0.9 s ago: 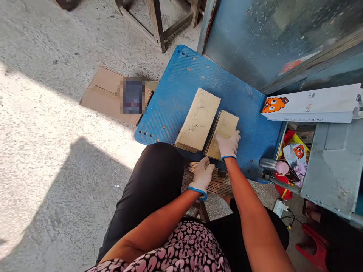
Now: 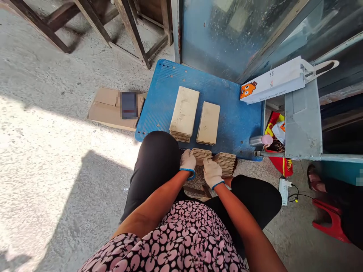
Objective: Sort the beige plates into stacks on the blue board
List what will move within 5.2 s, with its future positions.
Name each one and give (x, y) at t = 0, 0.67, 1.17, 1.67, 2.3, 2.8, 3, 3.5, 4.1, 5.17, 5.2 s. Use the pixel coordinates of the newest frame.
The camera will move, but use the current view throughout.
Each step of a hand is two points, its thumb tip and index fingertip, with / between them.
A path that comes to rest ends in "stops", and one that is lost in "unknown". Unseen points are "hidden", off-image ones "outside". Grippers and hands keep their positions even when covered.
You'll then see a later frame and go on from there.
beige rectangular plate: hidden hidden hidden (208, 169) (216, 145) (211, 130) (208, 128) (209, 127) (209, 124) stops
left hand: (191, 156)/(193, 152) (193, 159)/(194, 152) (194, 167)/(196, 159) (202, 169)/(205, 165) (212, 135)/(211, 141) (209, 122)/(205, 120) (206, 120)/(202, 118) (209, 121)/(202, 117) (211, 120)/(207, 118) (203, 163)/(205, 152) (202, 167)/(204, 154)
right hand: (206, 168)/(205, 160) (203, 170)/(203, 170) (203, 173)/(202, 175) (219, 168)/(216, 169) (226, 141)/(225, 144) (217, 126)/(216, 127) (215, 125)/(214, 127) (216, 124)/(215, 124) (219, 123)/(217, 125) (234, 146)/(231, 148) (233, 147)/(231, 148)

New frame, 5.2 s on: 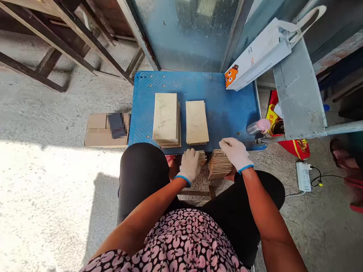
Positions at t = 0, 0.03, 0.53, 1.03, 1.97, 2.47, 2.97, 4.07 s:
beige rectangular plate: hidden hidden hidden (197, 168) (194, 168) (196, 144) (208, 125) (198, 121)
left hand: (197, 165)/(197, 152) (197, 169)/(197, 155) (192, 174)/(193, 159) (189, 173)/(190, 171) (186, 169)/(185, 170) (190, 133)/(187, 135) unknown
right hand: (221, 141)/(221, 143) (221, 142)/(221, 144) (223, 139)/(223, 144) (221, 140)/(221, 145) (210, 156)/(210, 153) (204, 141)/(206, 145) (212, 118)/(212, 123) (203, 120)/(203, 120)

